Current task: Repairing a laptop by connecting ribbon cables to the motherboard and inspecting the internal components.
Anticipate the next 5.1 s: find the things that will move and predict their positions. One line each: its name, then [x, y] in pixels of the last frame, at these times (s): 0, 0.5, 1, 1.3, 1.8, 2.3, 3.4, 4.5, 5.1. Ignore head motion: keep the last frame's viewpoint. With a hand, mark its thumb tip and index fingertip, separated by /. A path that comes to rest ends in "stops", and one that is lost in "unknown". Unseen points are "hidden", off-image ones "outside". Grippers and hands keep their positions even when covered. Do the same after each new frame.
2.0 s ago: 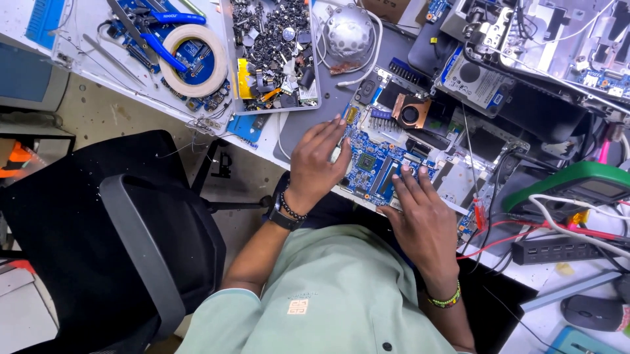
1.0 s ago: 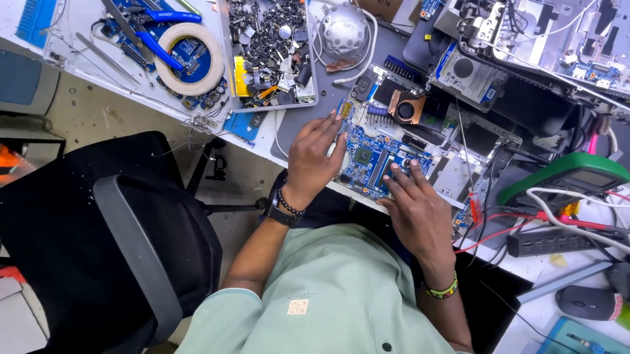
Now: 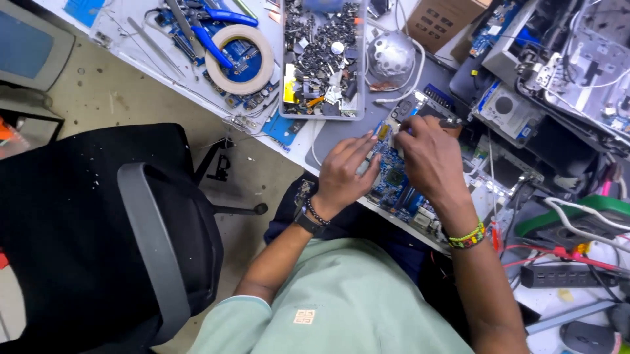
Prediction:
left hand: [381, 153]/[379, 136] [380, 154]/[378, 136] [382, 156]/[384, 136] [388, 154]/[391, 136] [388, 156]/[391, 143] [388, 156]/[390, 141] [386, 217]/[393, 214] [399, 213]/[399, 211] [394, 211]/[398, 210]
right hand: [406, 140]/[399, 138] [403, 137]/[391, 135] [416, 154]/[417, 136] [422, 205]/[435, 178] [414, 223]/[425, 199] [415, 223]/[429, 199] [411, 222]/[428, 200] [410, 217]/[430, 196] [403, 221]/[401, 216]

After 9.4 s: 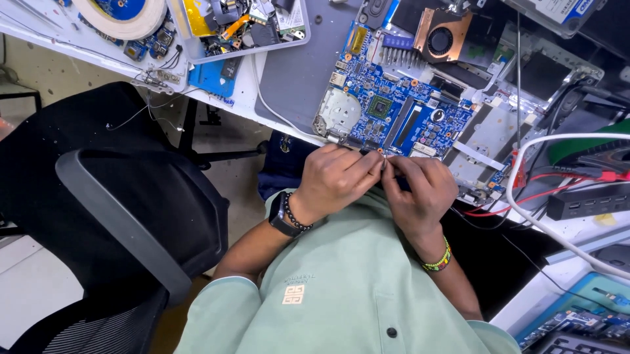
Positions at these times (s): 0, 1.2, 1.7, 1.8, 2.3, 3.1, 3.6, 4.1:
right hand: [393, 157]/[391, 158] [389, 158]/[391, 163] [389, 159]/[392, 161] [388, 159]/[391, 161] [391, 154]/[403, 144] [391, 152]/[400, 143] [459, 176]/[468, 171] [419, 167]/[438, 156]

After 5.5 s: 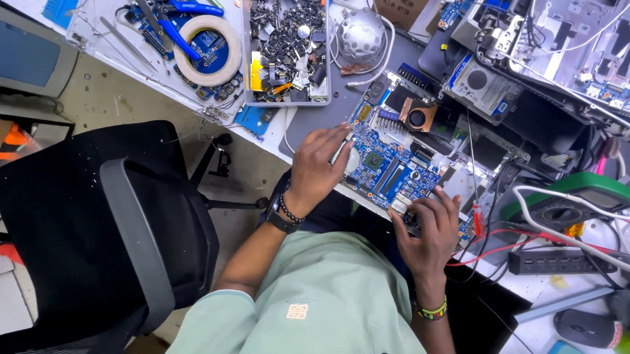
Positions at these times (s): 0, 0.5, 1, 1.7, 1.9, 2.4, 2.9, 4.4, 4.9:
blue screwdriver bit holder with bits: [390, 119] [390, 119] [390, 119] [392, 124] [414, 109] [461, 160] [468, 137] stops
left hand: [353, 143]/[353, 127] [379, 117]/[375, 111] [381, 117]/[380, 105] [378, 109]/[384, 86] [380, 109]/[387, 78] [371, 135]/[375, 108] [375, 141]/[374, 100] [364, 141]/[358, 105] [366, 144]/[360, 109]
right hand: [389, 210]/[410, 205] [393, 207]/[411, 205] [399, 175]/[410, 168] [389, 135]/[392, 108] [401, 124]/[408, 105] [457, 165]/[468, 149] [412, 164]/[428, 149] [370, 116]/[372, 105] [370, 120]/[380, 98]

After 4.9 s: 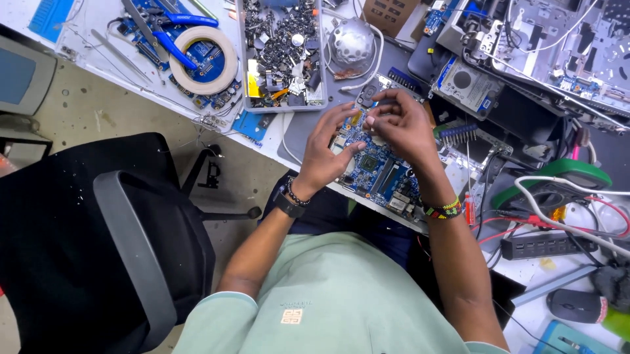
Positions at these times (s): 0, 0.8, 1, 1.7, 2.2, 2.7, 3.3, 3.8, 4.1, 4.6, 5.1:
left hand: [365, 142]/[359, 110] [365, 131]/[364, 123] [363, 131]/[364, 123] [366, 118]/[371, 117] [371, 116]/[375, 117] [372, 126]/[377, 117] [369, 121]/[370, 121] [375, 121]/[371, 117] [376, 121]/[370, 117] [373, 120]/[372, 119] [373, 124]/[368, 123]
right hand: [367, 120]/[374, 99] [369, 127]/[372, 114] [374, 128]/[372, 120] unknown

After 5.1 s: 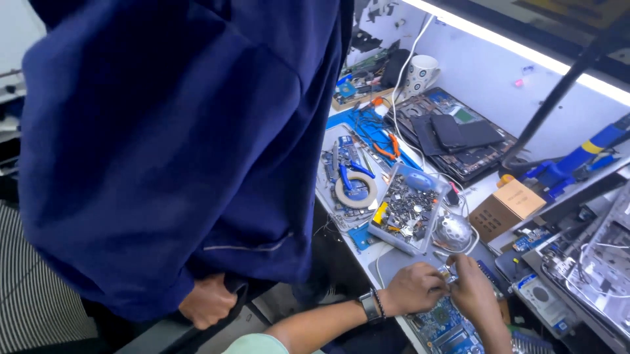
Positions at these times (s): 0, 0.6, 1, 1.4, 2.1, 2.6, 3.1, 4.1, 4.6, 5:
right hand: [453, 288]/[449, 267] [455, 288]/[447, 270] [452, 288]/[453, 271] [453, 296]/[455, 276] [454, 305]/[457, 300] [459, 299]/[454, 291] stops

